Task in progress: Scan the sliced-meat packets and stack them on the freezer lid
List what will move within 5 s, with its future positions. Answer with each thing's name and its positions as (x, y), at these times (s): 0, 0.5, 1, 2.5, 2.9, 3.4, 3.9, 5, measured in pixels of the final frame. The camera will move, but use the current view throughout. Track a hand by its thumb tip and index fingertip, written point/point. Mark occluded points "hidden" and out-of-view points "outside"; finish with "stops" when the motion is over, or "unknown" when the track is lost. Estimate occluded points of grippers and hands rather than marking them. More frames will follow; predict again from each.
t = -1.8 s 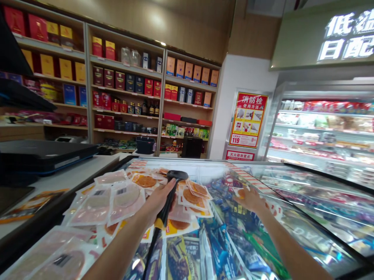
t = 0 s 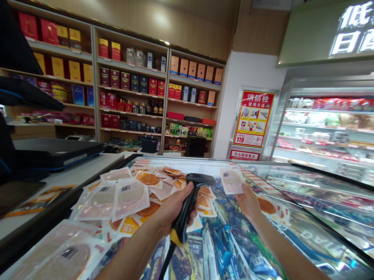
black and yellow barcode scanner: (189, 203) (191, 206) (189, 205) (195, 209) (193, 206) (181, 196) (174, 194) (185, 201)
sliced-meat packet: (232, 180) (231, 181) (227, 192) (233, 184) (232, 186) (231, 185) (198, 188) (205, 190)
sliced-meat packet: (266, 205) (266, 205) (266, 205) (266, 205) (266, 205) (266, 205) (266, 205) (247, 192)
left hand: (193, 183)/(197, 201) (195, 186)/(200, 200) (193, 184)/(197, 200) (201, 189)/(206, 205) (200, 188)/(202, 207) (189, 179)/(188, 195) (181, 177)/(180, 193) (192, 183)/(192, 200)
right hand: (243, 183)/(239, 179) (242, 183)/(239, 179) (236, 192)/(234, 192) (237, 186)/(233, 183) (236, 187)/(232, 185) (235, 189)/(232, 184) (204, 187)/(197, 183) (249, 188)/(247, 191)

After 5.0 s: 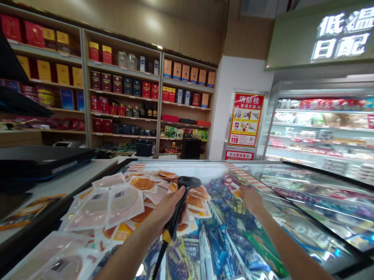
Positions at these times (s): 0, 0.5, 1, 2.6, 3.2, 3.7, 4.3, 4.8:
black and yellow barcode scanner: (179, 204) (186, 210) (186, 210) (180, 206) (191, 215) (192, 218) (184, 202) (194, 200)
sliced-meat packet: (240, 191) hidden hidden (200, 192) hidden hidden hidden hidden
sliced-meat packet: hidden (250, 199) (250, 199) hidden (230, 182) (227, 182) (204, 189) (207, 190)
left hand: (186, 186)/(186, 202) (193, 192)/(193, 208) (193, 192)/(196, 208) (189, 187)/(188, 205) (196, 193)/(200, 210) (199, 196)/(203, 215) (187, 185)/(190, 202) (196, 188)/(199, 193)

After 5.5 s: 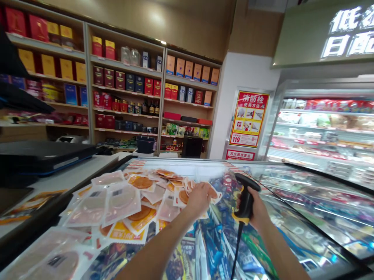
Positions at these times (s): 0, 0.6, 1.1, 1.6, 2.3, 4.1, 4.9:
black and yellow barcode scanner: (245, 198) (244, 202) (196, 195) (195, 198) (194, 204) (189, 204) (174, 201)
sliced-meat packet: (209, 192) (209, 188) (210, 190) (202, 190) (238, 180) (254, 191) (264, 194)
left hand: (209, 195)/(213, 188) (214, 197)/(214, 192) (200, 180)/(204, 189) unknown
right hand: (245, 188)/(242, 191) (241, 190)/(238, 197) (203, 185)/(195, 184) (209, 192)/(206, 188) (248, 184)/(245, 183) (257, 194)/(254, 190) (257, 199)/(253, 194)

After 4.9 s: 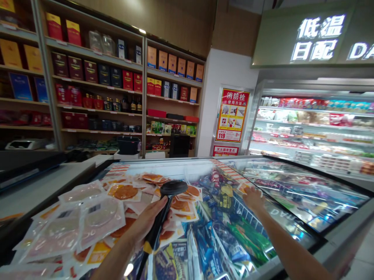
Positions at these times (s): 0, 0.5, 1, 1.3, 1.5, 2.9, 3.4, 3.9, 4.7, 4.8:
black and yellow barcode scanner: (162, 212) (153, 213) (156, 213) (173, 222) (175, 223) (146, 208) (144, 208) (152, 213) (166, 220) (166, 221)
sliced-meat packet: hidden hidden hidden hidden hidden hidden (183, 191) (186, 196) (210, 187) (210, 188)
sliced-meat packet: hidden (189, 192) (209, 183) (211, 181) (210, 181) hidden (242, 192) stops
sliced-meat packet: (248, 190) (253, 198) stops
left hand: (169, 195)/(169, 209) (161, 197)/(164, 208) (163, 197)/(164, 211) (178, 204)/(183, 216) (181, 206)/(186, 218) (154, 194)/(159, 201) (152, 193)/(156, 201) (159, 197)/(164, 206) (174, 204)/(176, 216) (174, 204)/(175, 217)
right hand: (242, 193)/(238, 189) (191, 201)/(187, 188) (215, 185)/(213, 184) (219, 184)/(218, 182) (219, 184)/(217, 181) unknown

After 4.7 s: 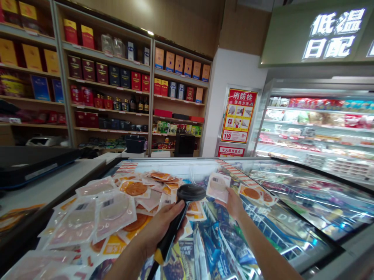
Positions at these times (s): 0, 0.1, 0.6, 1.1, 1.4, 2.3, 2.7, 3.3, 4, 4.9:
black and yellow barcode scanner: (177, 217) (177, 217) (168, 209) (144, 212) (156, 214) (159, 221) (182, 225) (183, 226) (140, 217) (145, 220)
sliced-meat packet: (218, 187) (218, 188) (234, 179) (248, 195) (269, 199) stops
sliced-meat packet: hidden hidden (193, 194) (193, 194) (193, 194) (214, 188) (227, 187) (227, 187) (246, 192) (258, 203)
left hand: (185, 201)/(186, 213) (185, 201)/(186, 214) (175, 193)/(176, 209) (154, 196)/(160, 204) (161, 196)/(167, 206) (167, 203)/(169, 215) (190, 209)/(191, 223) (191, 210)/(192, 224) (149, 200)/(150, 214) (155, 203)/(158, 215)
right hand: (227, 187)/(220, 185) (228, 187)/(221, 185) (236, 186)/(232, 181) (248, 201)/(243, 193) (212, 200)/(206, 186) (218, 195)/(212, 191) (231, 189)/(225, 184) (233, 187)/(227, 183) (243, 198)/(239, 193) (201, 195)/(195, 190)

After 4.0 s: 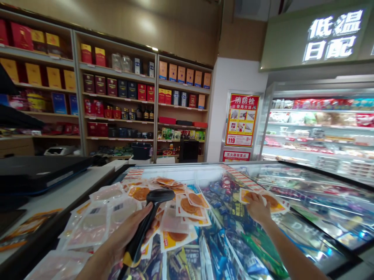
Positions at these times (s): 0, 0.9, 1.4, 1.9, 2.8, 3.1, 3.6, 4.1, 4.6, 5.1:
black and yellow barcode scanner: (147, 220) (152, 222) (179, 214) (178, 217) (164, 213) (156, 213) (154, 213) (160, 216) (171, 222) (172, 224)
sliced-meat packet: (250, 197) (253, 204) stops
sliced-meat packet: (197, 200) (198, 199) (209, 196) (218, 193) (250, 197) (243, 197) stops
sliced-meat packet: (191, 208) (191, 208) (191, 208) (191, 208) (191, 208) (191, 208) (186, 206) (205, 197) (219, 190) (219, 190)
left hand: (155, 204)/(157, 218) (160, 206)/(164, 218) (185, 198)/(186, 212) (183, 201)/(187, 211) (173, 201)/(174, 215) (165, 198)/(167, 206) (162, 199)/(166, 206) (167, 201)/(173, 209) (177, 206)/(183, 215) (180, 208)/(186, 217)
right hand: (249, 204)/(244, 198) (205, 200)/(199, 195) unknown

